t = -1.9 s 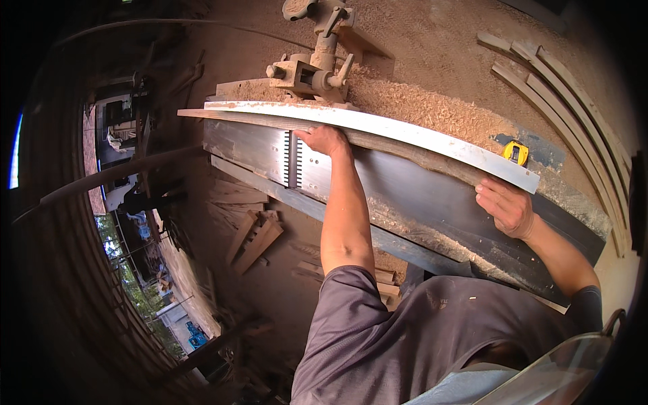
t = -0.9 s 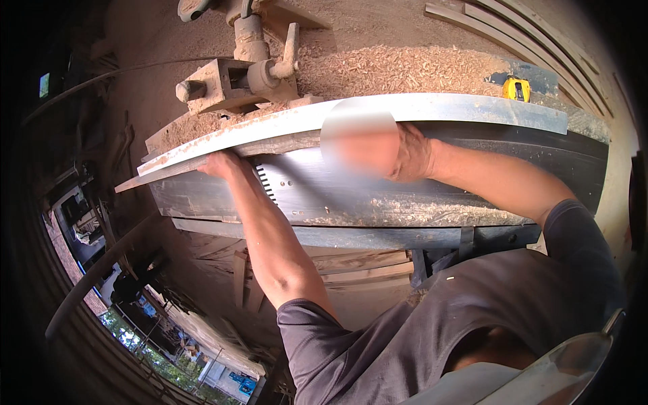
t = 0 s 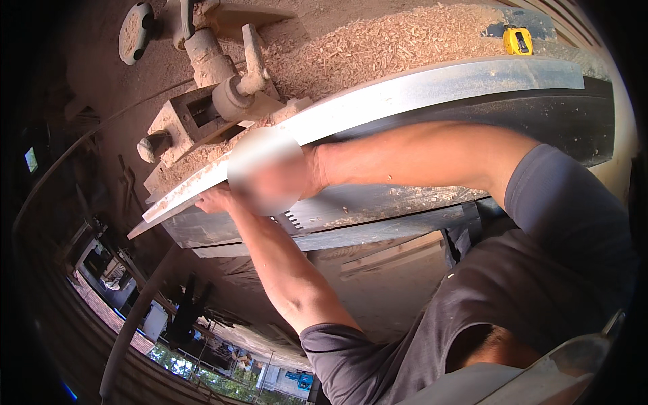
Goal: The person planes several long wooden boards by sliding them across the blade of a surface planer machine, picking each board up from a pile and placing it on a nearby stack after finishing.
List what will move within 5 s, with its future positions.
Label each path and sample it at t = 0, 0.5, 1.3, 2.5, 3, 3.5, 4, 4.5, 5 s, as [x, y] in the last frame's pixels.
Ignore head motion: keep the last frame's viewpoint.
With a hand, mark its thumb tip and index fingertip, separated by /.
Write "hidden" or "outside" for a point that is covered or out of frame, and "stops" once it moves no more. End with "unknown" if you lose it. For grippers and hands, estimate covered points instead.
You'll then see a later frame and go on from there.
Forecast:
long narrow reddish wooden board: [192, 200] [178, 201] [164, 215] [355, 284] [419, 310] [483, 298] [555, 232] [624, 186] [610, 125]
left hand: [199, 185]/[200, 188] [180, 212]/[182, 194] [177, 185]/[178, 195] [439, 260]/[447, 243] [479, 279]/[491, 265] [531, 265]/[531, 246] [596, 193]/[589, 187] [612, 183]/[609, 164] unknown
right hand: [261, 198]/[261, 192] [238, 206]/[240, 199] [220, 200]/[217, 201] [497, 270]/[487, 242] [520, 288]/[513, 260] [557, 274]/[555, 249] [603, 213]/[597, 188] unknown

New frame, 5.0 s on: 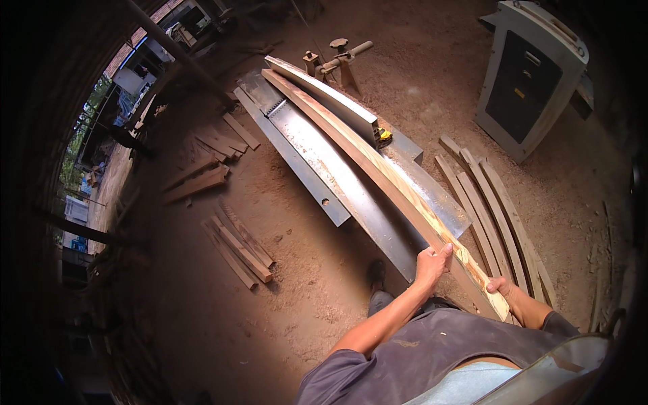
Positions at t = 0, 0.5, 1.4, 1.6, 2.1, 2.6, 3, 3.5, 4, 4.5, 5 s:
long narrow reddish wooden board: [405, 194] [366, 158] [421, 217] [419, 212] [383, 171] [369, 157] [356, 147] [337, 127] [319, 110] [311, 101] [336, 134]
left hand: [451, 244]/[451, 251] [389, 207]/[385, 206] [392, 190]/[385, 185] [389, 179]/[372, 173] [349, 136]/[335, 130] [340, 127]/[327, 121] [331, 119]/[321, 114] [306, 105]/[311, 101] [288, 93]/[299, 93] [284, 88]/[293, 90] [319, 116]/[312, 109]
right hand: [493, 293]/[473, 290] [435, 248]/[444, 231] [524, 374]/[533, 364] [519, 356]/[523, 346] [517, 334]/[516, 325] [513, 322]/[512, 312] [505, 315]/[504, 305] [489, 286]/[486, 274] [464, 253]/[463, 242] [436, 232]/[449, 219] [506, 299]/[498, 306]

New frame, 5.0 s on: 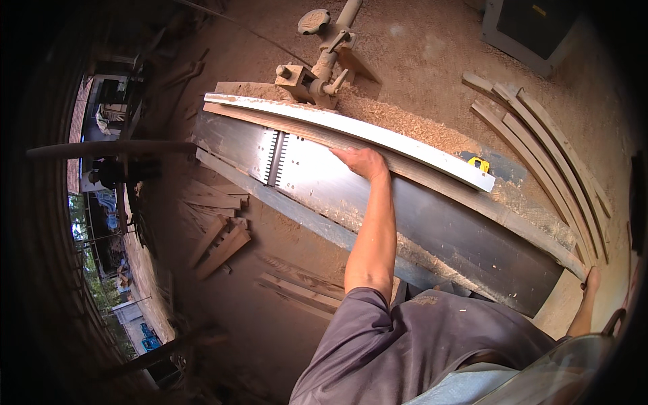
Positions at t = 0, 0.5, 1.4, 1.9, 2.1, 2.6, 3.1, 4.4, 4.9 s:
long narrow reddish wooden board: [380, 159] [349, 150] [287, 125] [290, 123] [308, 135] [314, 134] [284, 123] [232, 109] [217, 108]
left hand: [346, 149]/[328, 143] [315, 133]/[305, 130] [240, 114]/[246, 113] [264, 118]/[275, 110] [289, 130]/[297, 115] [274, 126]/[291, 121] [262, 103]/[257, 107] [227, 108]/[236, 103] [233, 103]/[227, 105]
right hand: [593, 267]/[587, 273] [584, 262]/[578, 271] [526, 221]/[523, 221] [502, 219]/[503, 212] [473, 219]/[464, 211] [433, 198]/[425, 192] [355, 166]/[349, 160] [267, 135]/[273, 135] [257, 130]/[257, 129]

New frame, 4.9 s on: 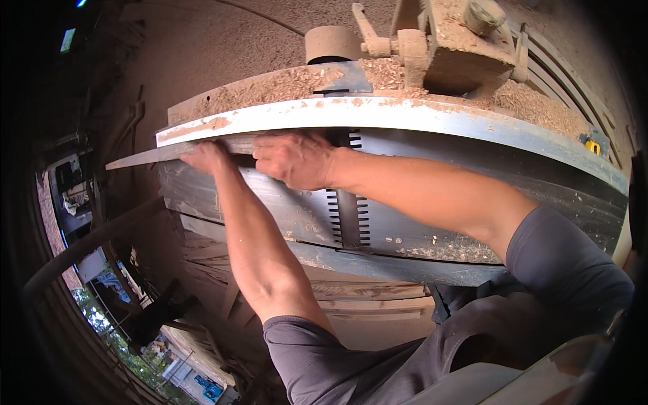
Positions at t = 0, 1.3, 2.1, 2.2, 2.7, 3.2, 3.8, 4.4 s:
long narrow reddish wooden board: [182, 152] [490, 254] [475, 268] [477, 271] [503, 274] [554, 287] [594, 246] [619, 175]
left hand: [202, 132]/[193, 139] [476, 312]/[498, 277] [474, 327]/[488, 319] [450, 318]/[466, 312] [504, 358]/[528, 329] [560, 364]/[580, 338] [611, 304]/[618, 284] [631, 212]/[628, 208]
right hand: [279, 165]/[278, 164] [589, 341]/[591, 319] [546, 367]/[551, 342] [548, 368]/[554, 345] [551, 357]/[561, 345] [558, 350]/[567, 342] [576, 333]/[579, 328] [597, 315]/[600, 309]

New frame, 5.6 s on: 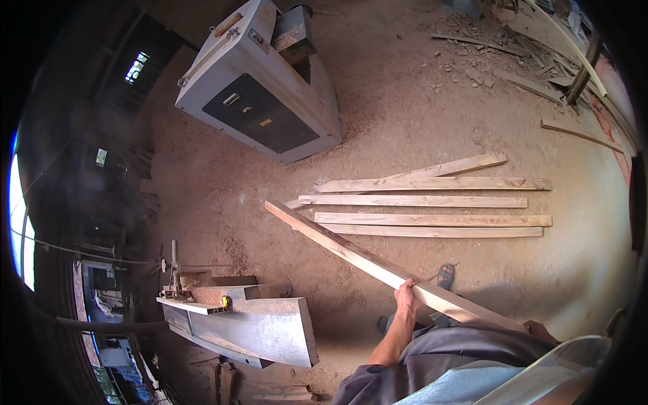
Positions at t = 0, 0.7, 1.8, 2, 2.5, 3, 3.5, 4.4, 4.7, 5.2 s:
long narrow reddish wooden board: [390, 273] [317, 223] [297, 57] [299, 49] [358, 84] stops
left hand: [413, 280]/[413, 277] [328, 233]/[325, 212] [311, 54]/[302, 56] [313, 57]/[305, 59] [394, 172]/[382, 175] [406, 329]/[398, 335] [447, 383]/[446, 386] outside outside outside
right hand: [519, 344]/[522, 328] [495, 275]/[503, 254] [410, 116]/[406, 102] [433, 141]/[429, 131] [460, 178]/[459, 177] [429, 182]/[423, 181] [400, 293]/[394, 291] [336, 373]/[333, 367] [340, 396]/[338, 390] [315, 400]/[315, 394]

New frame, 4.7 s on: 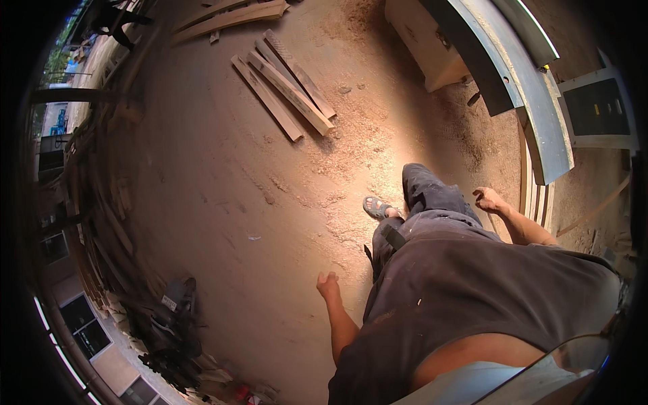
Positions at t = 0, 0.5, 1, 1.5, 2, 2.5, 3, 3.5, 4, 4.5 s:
shorter wide pale wooden board: [267, 98] [267, 98] [267, 98] [265, 96] [216, 111] [190, 97] [309, 142] [442, 109] [520, 109] [519, 56]
left hand: [333, 273]/[322, 272] [293, 211]/[285, 209] [272, 189]/[262, 185] [256, 188]/[249, 187] [255, 169]/[255, 172] [237, 119]/[253, 123] [288, 124]/[310, 117] [434, 82]/[437, 85] [525, 112]/[515, 116] [510, 29]/[501, 17]
right hand: [479, 203]/[474, 194] [401, 149]/[401, 144] [290, 133]/[301, 127] [292, 136]/[298, 127] [241, 146]/[247, 151] [217, 114]/[234, 120] [376, 272]/[396, 231] [480, 285]/[489, 276] [519, 279]/[511, 278] [556, 186]/[551, 195]

